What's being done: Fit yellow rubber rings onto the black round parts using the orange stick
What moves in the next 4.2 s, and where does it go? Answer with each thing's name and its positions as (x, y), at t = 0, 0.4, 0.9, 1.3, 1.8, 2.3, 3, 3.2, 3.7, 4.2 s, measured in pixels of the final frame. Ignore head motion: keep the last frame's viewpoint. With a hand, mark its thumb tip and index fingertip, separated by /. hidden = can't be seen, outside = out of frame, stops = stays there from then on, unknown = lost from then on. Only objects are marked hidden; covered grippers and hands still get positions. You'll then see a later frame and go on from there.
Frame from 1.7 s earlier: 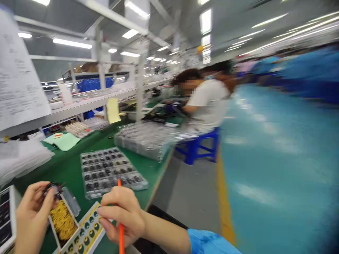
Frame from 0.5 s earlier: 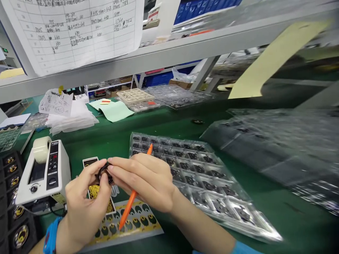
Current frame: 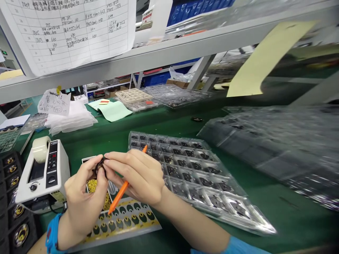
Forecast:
orange stick: (127, 182) (128, 182) (127, 179) (134, 183) (133, 187) (127, 173) (108, 182) (109, 176) (113, 160) (117, 164)
black round part: hidden hidden hidden (88, 175) hidden (102, 174) (57, 221) (65, 206) (83, 174) hidden
left hand: (100, 169)/(104, 159) (101, 168)/(103, 158) (104, 165)/(100, 166) (93, 160)/(90, 162) (102, 171)/(95, 171) (103, 165)/(94, 164) (75, 216)/(68, 205) (40, 220)/(51, 217) (52, 204)/(49, 212) (95, 172)/(91, 191)
right hand: (107, 166)/(104, 164) (110, 164)/(104, 167) (106, 163)/(107, 169) (108, 170)/(107, 168) (109, 170)/(104, 173) (105, 163)/(115, 175) (88, 187)/(100, 195) unknown

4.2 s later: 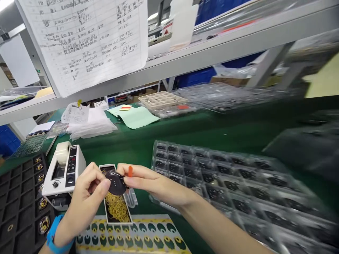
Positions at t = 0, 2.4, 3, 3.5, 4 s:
orange stick: (130, 171) (126, 157) (145, 129) (159, 140) (161, 163)
black round part: hidden (103, 167) (130, 144) stops
black round part: (44, 225) (44, 225) (70, 196) (102, 162) (100, 159)
left hand: (109, 177)/(105, 193) (65, 218)/(67, 206) unknown
right hand: (121, 177)/(129, 184) (114, 158)/(118, 165) (137, 130)/(139, 138) (157, 126)/(143, 141) (135, 160)/(128, 167)

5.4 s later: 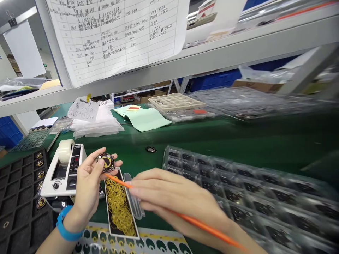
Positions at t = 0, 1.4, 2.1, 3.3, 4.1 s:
orange stick: (172, 211) (208, 183) (143, 187) (123, 169) (254, 210)
black round part: (105, 163) (117, 175) (126, 174) (105, 170) (114, 169)
left hand: (107, 157)/(106, 149) (124, 173)/(122, 167) (127, 181)/(127, 163) (110, 164)/(107, 162) (104, 156)/(108, 156)
right hand: (138, 199)/(125, 199) (178, 169)/(153, 174) (132, 172)/(128, 174) (125, 173)/(124, 175) (266, 215)/(248, 215)

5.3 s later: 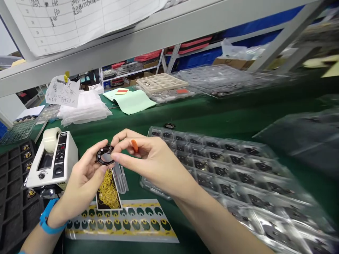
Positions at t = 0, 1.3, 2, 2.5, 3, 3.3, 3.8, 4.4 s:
orange stick: (135, 146) (122, 155) (153, 194) (133, 182) (134, 185) (131, 183) (135, 173) (128, 172)
black round part: (105, 155) (103, 156) (98, 154) (104, 164) (103, 164) (101, 162) (99, 169) (95, 165)
left hand: (106, 163)/(107, 140) (104, 155)/(104, 146) (101, 151)/(97, 152) (106, 164)/(105, 152) (105, 167)/(108, 154) (104, 165)/(105, 154) (105, 164)/(101, 162) (104, 166)/(98, 166)
right hand: (113, 153)/(115, 161) (112, 152)/(114, 156) (118, 161)/(117, 159) (112, 160)/(106, 162) (112, 167)/(106, 166) (111, 164)/(104, 165) (111, 161)/(110, 167) (105, 163)/(114, 175)

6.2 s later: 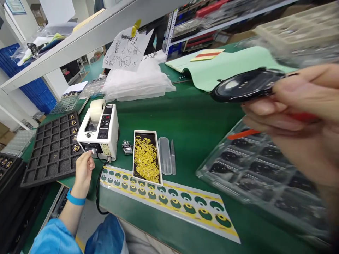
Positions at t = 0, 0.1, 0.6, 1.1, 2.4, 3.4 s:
orange stick: (281, 123) (294, 118) (220, 106) (218, 108) (216, 108) (220, 110)
black round part: (246, 85) (240, 88) (177, 110) (179, 118) (176, 119) (175, 120)
left hand: (90, 149)/(93, 156) (91, 148)/(92, 155) (127, 129)/(118, 146) (167, 116)/(154, 134) (168, 117)/(158, 134) (165, 119)/(143, 130)
right hand: (255, 88)/(261, 106) (252, 88)/(254, 106) (198, 104)/(192, 119) (202, 107)/(192, 124) (194, 112)/(194, 127) (198, 111)/(205, 129)

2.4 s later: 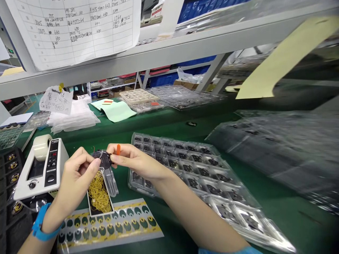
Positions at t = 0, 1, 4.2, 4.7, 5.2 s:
orange stick: (118, 150) (120, 152) hidden (114, 126) hidden
left hand: (98, 158)/(95, 174) (97, 158)/(84, 171) unknown

